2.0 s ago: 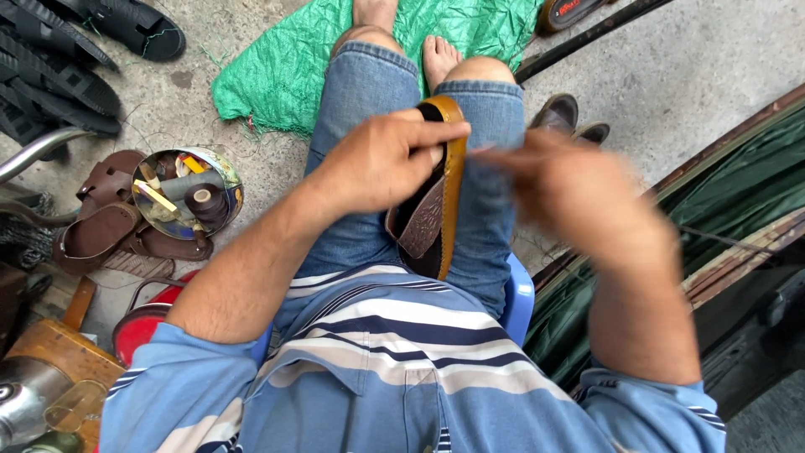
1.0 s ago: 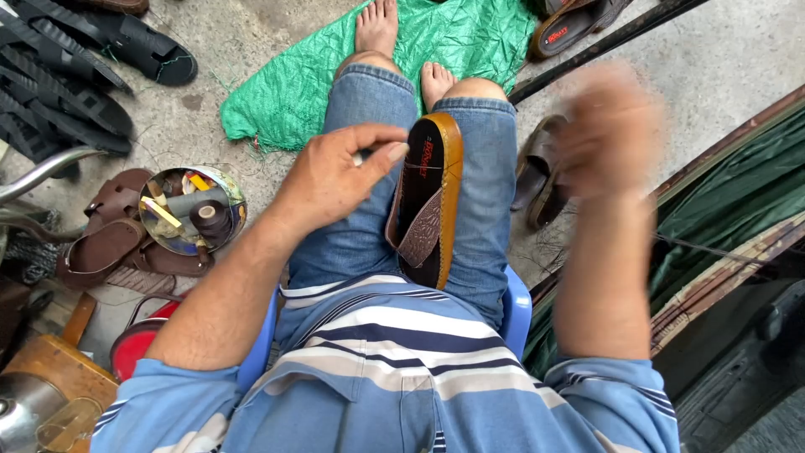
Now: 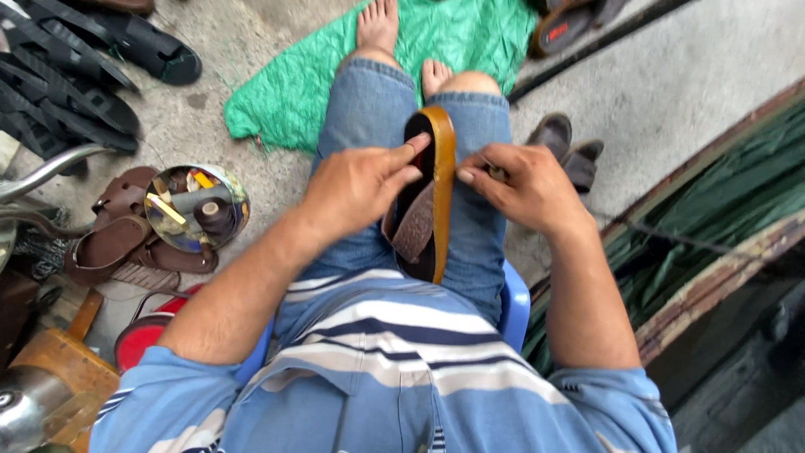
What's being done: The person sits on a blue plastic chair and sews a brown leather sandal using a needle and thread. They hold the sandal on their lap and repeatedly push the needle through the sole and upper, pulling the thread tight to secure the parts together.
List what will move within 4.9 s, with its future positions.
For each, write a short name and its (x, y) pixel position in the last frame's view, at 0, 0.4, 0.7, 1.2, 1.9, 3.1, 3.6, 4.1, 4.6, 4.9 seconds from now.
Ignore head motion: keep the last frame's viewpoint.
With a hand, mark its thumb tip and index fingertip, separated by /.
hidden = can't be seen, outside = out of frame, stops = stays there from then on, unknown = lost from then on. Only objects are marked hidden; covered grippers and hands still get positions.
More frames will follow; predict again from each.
brown leather sandal with tan sole: (424, 198) (420, 191) (416, 194) (425, 192) (414, 191) (423, 195) (423, 195) (433, 195) (422, 201) (422, 220)
sewing awl with brass handle: (493, 170) (464, 163) (440, 154) hidden hidden (481, 165) (777, 99) (499, 161) (493, 163) (477, 191)
black sewing thread: (417, 154) (415, 152) (418, 159) hidden hidden (404, 169) (429, 162) hidden hidden hidden
left hand: (420, 177)/(421, 146) (238, 99)/(223, 96) (377, 156)/(399, 128) (433, 167)/(434, 156) (408, 169)/(417, 162) (400, 186)/(409, 116) (400, 170)/(410, 153) (408, 180)/(426, 154) (401, 171)/(424, 145) (420, 205)/(424, 152)
right hand: (462, 171)/(465, 167) (490, 183)/(466, 156) (482, 165)/(446, 150) (457, 168)/(446, 143) (460, 167)/(443, 154) (447, 164)/(437, 155) (748, 92)/(763, 44) (471, 158)/(471, 155) (457, 168)/(462, 167) (445, 191)/(449, 182)

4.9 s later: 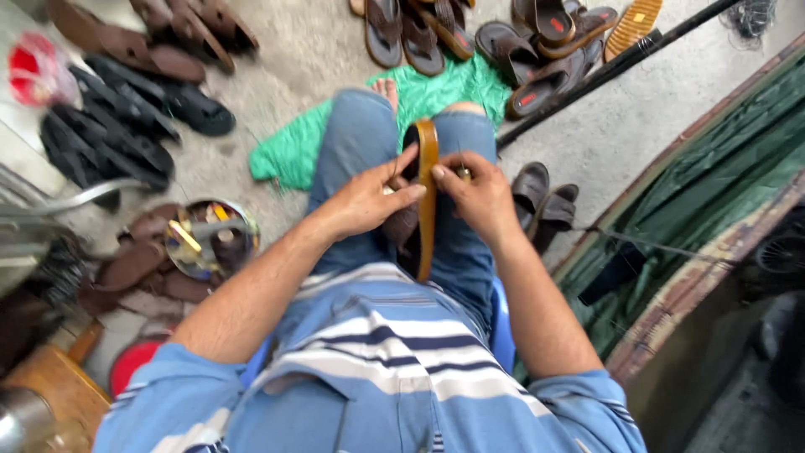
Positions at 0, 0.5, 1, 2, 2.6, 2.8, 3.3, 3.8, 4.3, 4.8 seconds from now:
brown leather sandal with tan sole: (418, 201) (419, 186) (409, 163) (440, 138) (433, 147) (436, 140) (434, 157) (427, 150) (420, 153) (420, 153)
sewing awl with brass handle: (462, 172) (458, 191) (459, 177) (462, 148) (452, 147) (464, 149) (494, 155) (474, 167) (673, 168) (480, 161)
black sewing thread: hidden hidden hidden (352, 163) (429, 151) (443, 152) (475, 154) (423, 150) (455, 157) (429, 147)
left hand: (416, 189)/(420, 149) (416, 204)/(418, 161) (256, 99)/(254, 97) (456, 158)/(457, 153) (412, 154)/(411, 151) (443, 153)/(454, 148) (443, 144)/(469, 132) (408, 172)/(425, 121) (402, 145)/(415, 139) (398, 134)/(408, 128)
right hand: (436, 172)/(439, 167) (436, 187)/(443, 184) (499, 148)/(491, 120) (478, 164)/(466, 148) (470, 162)/(456, 151) (465, 162)/(455, 150) (512, 181)/(499, 153) (467, 151)/(456, 153) (699, 137)/(694, 125) (457, 160)/(457, 163)

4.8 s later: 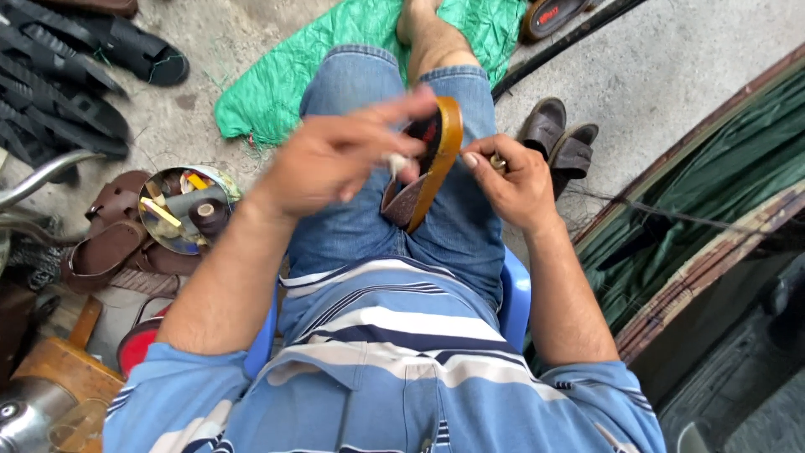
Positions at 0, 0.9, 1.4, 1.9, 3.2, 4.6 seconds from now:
brown leather sandal with tan sole: (425, 166) (425, 166) (431, 163) (440, 130) (424, 169) (428, 171)
sewing awl with brass handle: (496, 161) (468, 153) (452, 148) (467, 135) (454, 149) (524, 177)
black sewing thread: (431, 147) (366, 131) (335, 134) (342, 128) hidden (483, 163)
left hand: (393, 166)/(406, 154) (190, 83)/(142, 45) (437, 159)/(440, 151) (453, 150)/(461, 144) (422, 156)/(425, 119) (434, 135)/(467, 114)
right hand: (467, 162)/(467, 162) (490, 178)/(473, 147) (481, 163)/(461, 149) (485, 153)/(474, 141) (480, 171)/(461, 148) (503, 179)/(504, 138)

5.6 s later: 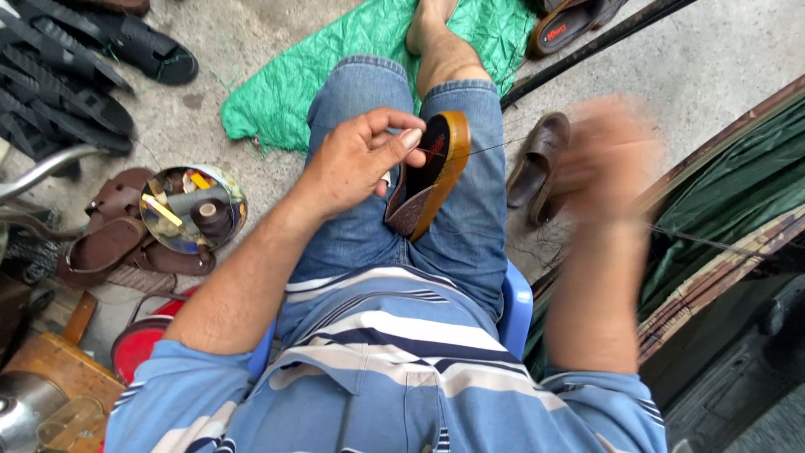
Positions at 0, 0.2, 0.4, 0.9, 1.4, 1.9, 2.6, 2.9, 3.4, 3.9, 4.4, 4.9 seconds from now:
brown leather sandal with tan sole: (429, 174) (429, 174) (429, 174) (438, 179) (431, 174) (439, 168) (456, 132) (443, 166) (445, 172) (440, 170) (431, 174) (431, 174)
sewing awl with brass handle: (716, 152) (761, 143) (506, 169) (517, 173) (485, 157) (462, 150) (476, 139) (500, 141) (535, 144) (511, 171) (514, 143) (511, 161)
black sewing thread: (485, 148) (439, 162) (442, 159) (321, 159) (426, 146) (391, 135) (344, 120) (341, 121) (510, 146) (472, 171) (444, 149) (439, 153)
left hand: (414, 134)/(423, 123) (416, 172)/(426, 158) (416, 178)/(427, 178) (438, 164)/(459, 141) (212, 51)/(203, 40) (448, 166)/(450, 152) (462, 156)/(469, 153) (466, 155)/(480, 144) (469, 144)/(501, 128) (436, 176)/(458, 122) (419, 150)/(430, 105) (412, 168)/(423, 172)
right hand: (594, 152)/(583, 151) (725, 134)/(699, 136) (478, 170)/(484, 142) (486, 166)/(484, 160) (510, 182)/(493, 154) (491, 170)/(473, 157) (496, 158)/(483, 146) (494, 164)/(484, 150) (552, 176)/(548, 131) (490, 161)/(488, 158) (487, 134)/(480, 136) (475, 156)/(482, 135)

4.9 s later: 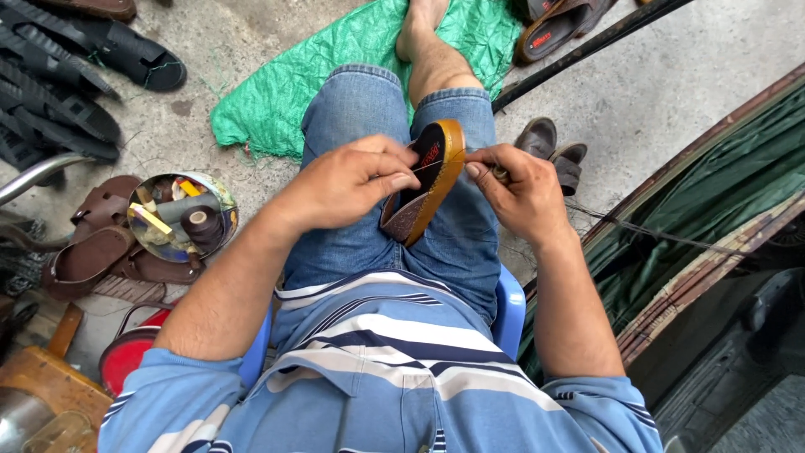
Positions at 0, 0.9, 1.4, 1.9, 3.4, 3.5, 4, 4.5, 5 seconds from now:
brown leather sandal with tan sole: (424, 182) (424, 182) (427, 181) (445, 138) (439, 183) (437, 185) (425, 188) stops
sewing awl with brass handle: (498, 171) (468, 161) (450, 154) hidden (536, 167) (540, 155) (529, 158) (518, 159) (508, 161)
black sewing thread: (429, 165) (422, 154) (380, 146) (336, 137) (496, 155) (492, 148) (433, 172) hidden hidden
left hand: (403, 179)/(413, 183) (260, 80)/(268, 76) (443, 175)/(437, 154) (463, 160)/(460, 154) (454, 148)/(479, 135) (447, 153)/(475, 135) (416, 175)/(422, 115) (407, 180)/(420, 176) (430, 166)/(440, 147)
right hand: (464, 167)/(469, 147) (523, 169)/(504, 133) (491, 172)/(458, 154) (494, 158)/(471, 143) (502, 171)/(510, 135) (493, 158)/(494, 147) (439, 176)/(433, 160) (494, 149)/(495, 122) (471, 160)/(470, 153)

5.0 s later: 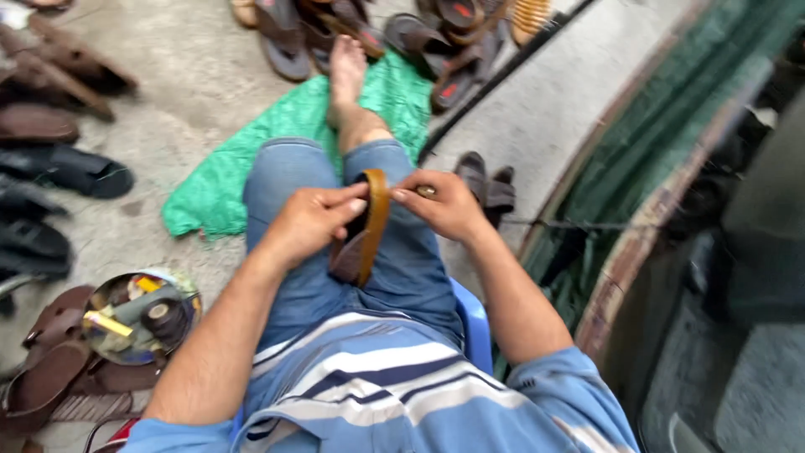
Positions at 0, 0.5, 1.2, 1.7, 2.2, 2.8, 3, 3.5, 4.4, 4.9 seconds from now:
brown leather sandal with tan sole: (361, 229) (355, 229) (353, 220) (349, 226) (355, 216) (370, 203) (372, 209) (376, 209) (351, 215) (358, 211)
sewing awl with brass handle: (426, 190) (405, 217) (418, 220) (396, 222) (371, 225) (396, 208) (391, 214) (388, 214) (368, 220) (378, 217)
black sewing thread: hidden hidden hidden (306, 226) (270, 229) (291, 229) (286, 227) (272, 221) (272, 232) (278, 230)
left hand: (361, 207)/(368, 190) (357, 226)/(339, 192) (368, 239)/(346, 200) (149, 204)/(112, 190) (364, 236)/(362, 227) (394, 220)/(395, 214) (368, 228)/(372, 226) (369, 213)/(377, 189) (359, 236)/(353, 217) (369, 231)/(365, 218)
right hand: (395, 195)/(394, 190) (370, 212)/(372, 209) (386, 221)/(400, 228) (421, 226)/(401, 203) (397, 235)/(380, 226) (416, 220)/(403, 212) (414, 225)/(400, 214) (406, 229)/(395, 217) (398, 231)/(374, 224) (410, 227)/(383, 218)

